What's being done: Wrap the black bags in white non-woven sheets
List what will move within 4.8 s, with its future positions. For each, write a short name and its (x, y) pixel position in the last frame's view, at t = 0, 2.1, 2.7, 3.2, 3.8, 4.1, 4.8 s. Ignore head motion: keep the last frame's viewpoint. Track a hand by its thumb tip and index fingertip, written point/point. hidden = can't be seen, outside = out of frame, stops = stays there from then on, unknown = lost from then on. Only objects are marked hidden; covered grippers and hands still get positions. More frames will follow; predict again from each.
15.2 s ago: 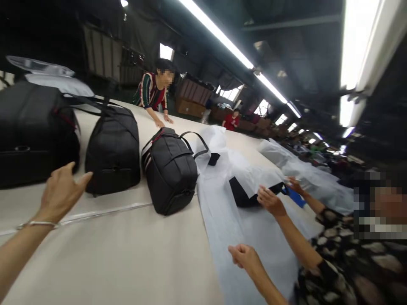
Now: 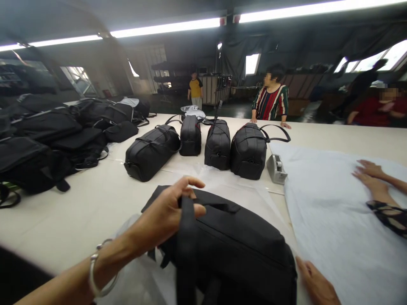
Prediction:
black duffel bag: (223, 250) (163, 225) (163, 225) (229, 201) (245, 217) (239, 233) (218, 230)
white non-woven sheet: (223, 186) (179, 188) (193, 167) (175, 150) (150, 211) (158, 236) (167, 283)
right hand: (298, 262)/(298, 269) (191, 171)/(195, 171) (202, 137)/(204, 137) (207, 149)/(211, 151) (208, 173)/(209, 175) (214, 207)/(210, 190) (225, 213)/(227, 215)

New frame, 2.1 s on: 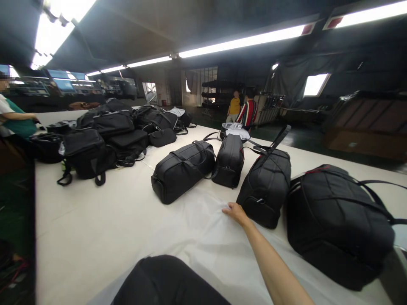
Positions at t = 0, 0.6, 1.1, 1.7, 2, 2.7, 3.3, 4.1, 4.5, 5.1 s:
black duffel bag: (169, 286) (169, 286) outside outside outside outside outside outside outside hidden
white non-woven sheet: (203, 241) (237, 228) (236, 249) hidden hidden hidden hidden outside outside outside
right hand: (223, 210)/(228, 212) (252, 173)/(256, 173) (281, 221)/(286, 226) outside outside outside outside outside outside unknown

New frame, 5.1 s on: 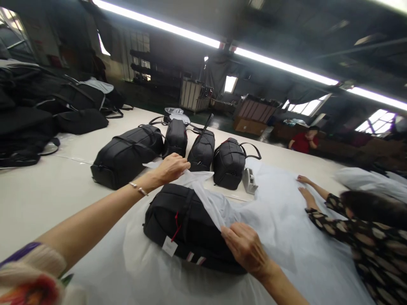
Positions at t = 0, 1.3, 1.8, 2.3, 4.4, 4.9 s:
white non-woven sheet: (216, 208) (195, 212) (183, 215) (175, 216) (205, 283) (194, 262)
left hand: (183, 169)/(185, 171) (177, 219)/(183, 220) (149, 178)/(142, 172) unknown
right hand: (227, 234)/(221, 232) (199, 221)/(194, 214) (187, 245)/(179, 218) (191, 239)/(180, 216) unknown

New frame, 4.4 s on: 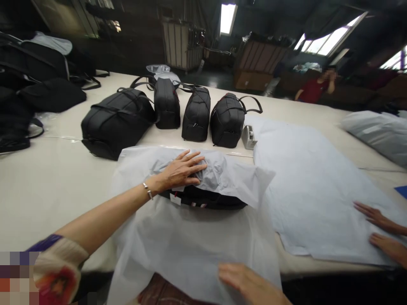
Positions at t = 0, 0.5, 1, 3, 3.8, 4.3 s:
white non-woven sheet: (203, 216) (206, 202) (202, 187) (213, 175) (193, 174) (200, 179)
left hand: (199, 181)/(206, 166) (198, 180)/(198, 181) (156, 180)/(173, 156) (193, 142)/(190, 143) (141, 136)/(136, 134) (145, 133)/(144, 126)

